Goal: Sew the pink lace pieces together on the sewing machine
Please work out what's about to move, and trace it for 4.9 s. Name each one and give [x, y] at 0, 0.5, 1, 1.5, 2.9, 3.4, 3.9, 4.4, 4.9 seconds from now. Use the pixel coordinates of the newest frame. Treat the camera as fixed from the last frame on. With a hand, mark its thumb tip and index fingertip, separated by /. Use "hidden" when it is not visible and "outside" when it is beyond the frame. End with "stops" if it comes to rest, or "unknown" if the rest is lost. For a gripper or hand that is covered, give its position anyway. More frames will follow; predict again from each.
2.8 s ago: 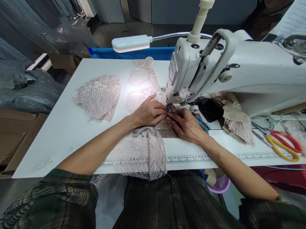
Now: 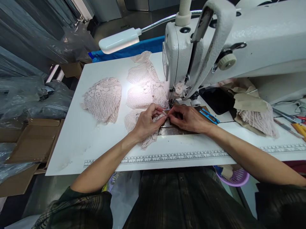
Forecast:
pink lace cup piece: [143, 127] [144, 127] [146, 127] [147, 127] [151, 132] [159, 127] [159, 125] [160, 125] [161, 123]
left hand: [166, 119]/[162, 113] [167, 122]/[164, 113] [168, 122]/[165, 114] [167, 123]/[165, 115] [171, 124]/[165, 119] [168, 128]/[164, 121] [168, 123]/[165, 118] [169, 121]/[164, 117] [170, 126]/[165, 114]
right hand: [170, 118]/[169, 118] [173, 115]/[172, 115] [171, 120]/[173, 120] [169, 122]/[171, 123] [170, 127]/[165, 120] [174, 119]/[173, 119] [170, 123]/[169, 121] [169, 120]/[173, 121] [173, 112]/[176, 117]

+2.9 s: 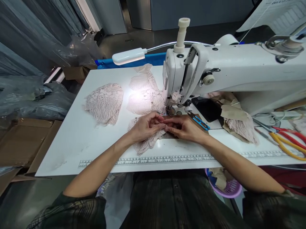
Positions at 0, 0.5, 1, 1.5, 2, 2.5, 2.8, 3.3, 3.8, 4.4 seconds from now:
pink lace cup piece: [149, 135] [156, 131] [157, 129] [157, 129] [159, 127] [157, 128] [153, 127] [156, 132] stops
left hand: [167, 127]/[163, 122] [165, 131]/[162, 125] [165, 127]/[162, 123] [166, 125]/[161, 121] [167, 129]/[162, 119] [166, 132]/[164, 136] [157, 121]/[154, 124] [163, 125]/[159, 124] [164, 123]/[160, 122] [166, 129]/[161, 119]
right hand: [167, 130]/[162, 124] [170, 123]/[169, 123] [167, 126]/[166, 125] [166, 124]/[169, 126] [170, 117]/[172, 122] [166, 127]/[172, 129] [190, 130]/[192, 132] [165, 127]/[165, 128] [167, 124]/[167, 127] [167, 127]/[163, 126]

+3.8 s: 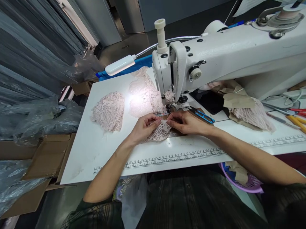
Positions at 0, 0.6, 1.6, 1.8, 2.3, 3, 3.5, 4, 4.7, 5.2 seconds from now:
left hand: [165, 122]/[161, 122] [167, 128]/[162, 119] [169, 128]/[167, 131] [168, 131]/[166, 133] [167, 127]/[163, 127] [165, 126]/[160, 121] [159, 118]/[158, 120] [166, 126]/[157, 115] [165, 124]/[160, 120] [157, 126]/[161, 130]
right hand: [168, 123]/[169, 126] [168, 126]/[165, 126] [173, 120]/[173, 124] [170, 128]/[170, 131] [171, 130]/[173, 133] [166, 132]/[165, 120] [171, 128]/[173, 130] [169, 122]/[169, 125] [172, 126]/[170, 126] [169, 122]/[165, 123]

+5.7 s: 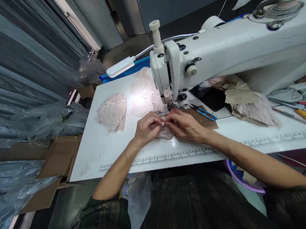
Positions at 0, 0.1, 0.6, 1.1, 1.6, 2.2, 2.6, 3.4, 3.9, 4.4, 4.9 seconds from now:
pink lace cup piece: [164, 130] [164, 130] [166, 132] [165, 134] [164, 134] [164, 135] [167, 135] [174, 164] [150, 156] [162, 146] [163, 144]
left hand: [161, 124]/[161, 127] [162, 124]/[162, 127] [169, 129]/[162, 119] [162, 131]/[160, 122] [164, 127]/[160, 115] [165, 128]/[162, 118] [169, 132]/[166, 122] [198, 148]/[194, 148] [162, 140]/[159, 142] [167, 124]/[169, 121] [167, 121]/[166, 116]
right hand: [168, 125]/[166, 125] [168, 125]/[167, 125] [166, 123]/[170, 124] [182, 111]/[190, 117] [165, 131]/[167, 131] [165, 133]/[168, 131] [167, 126]/[174, 126] [205, 150]/[208, 151] [194, 147]/[201, 149] [172, 131]/[173, 131] [173, 124]/[175, 125]

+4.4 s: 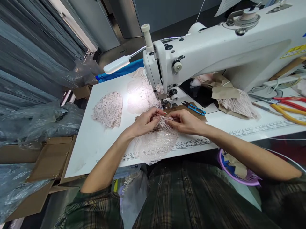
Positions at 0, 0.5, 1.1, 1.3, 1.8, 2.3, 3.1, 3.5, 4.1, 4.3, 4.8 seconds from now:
pink lace cup piece: [155, 139] [157, 138] [159, 135] [160, 136] [160, 136] [160, 136] [160, 136] [153, 133] [155, 133] [156, 133] [161, 134]
left hand: [160, 118]/[162, 116] [161, 116]/[159, 111] [163, 118]/[159, 109] [163, 119]/[160, 109] [162, 117]/[162, 118] [161, 121]/[163, 122] [163, 122]/[166, 125] [151, 115]/[152, 113] [157, 118]/[155, 110] [158, 116]/[157, 111] [155, 122]/[153, 116]
right hand: [164, 124]/[166, 125] [165, 119]/[168, 120] [165, 118]/[165, 118] [166, 116]/[166, 118] [167, 112]/[167, 117] [167, 120]/[166, 120] [166, 115]/[168, 118] [177, 145]/[185, 148] [185, 122]/[181, 115] [183, 119]/[179, 113] [169, 118]/[171, 122]

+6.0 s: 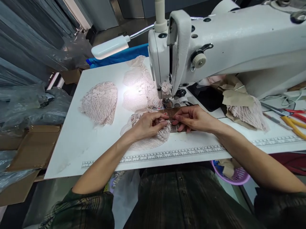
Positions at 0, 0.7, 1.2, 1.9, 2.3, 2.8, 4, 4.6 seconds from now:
left hand: [168, 124]/[169, 119] [168, 124]/[168, 124] [166, 125]/[167, 125] [165, 125]/[166, 124] [164, 125]/[165, 127] [166, 124]/[167, 125] [165, 128]/[160, 131] [167, 123]/[167, 114]
right hand: [171, 120]/[173, 122] [173, 124]/[172, 124] [171, 124]/[171, 125] [174, 123]/[174, 123] [174, 121]/[175, 121] [171, 124]/[172, 124] [179, 125]/[181, 123] [170, 126]/[166, 121]

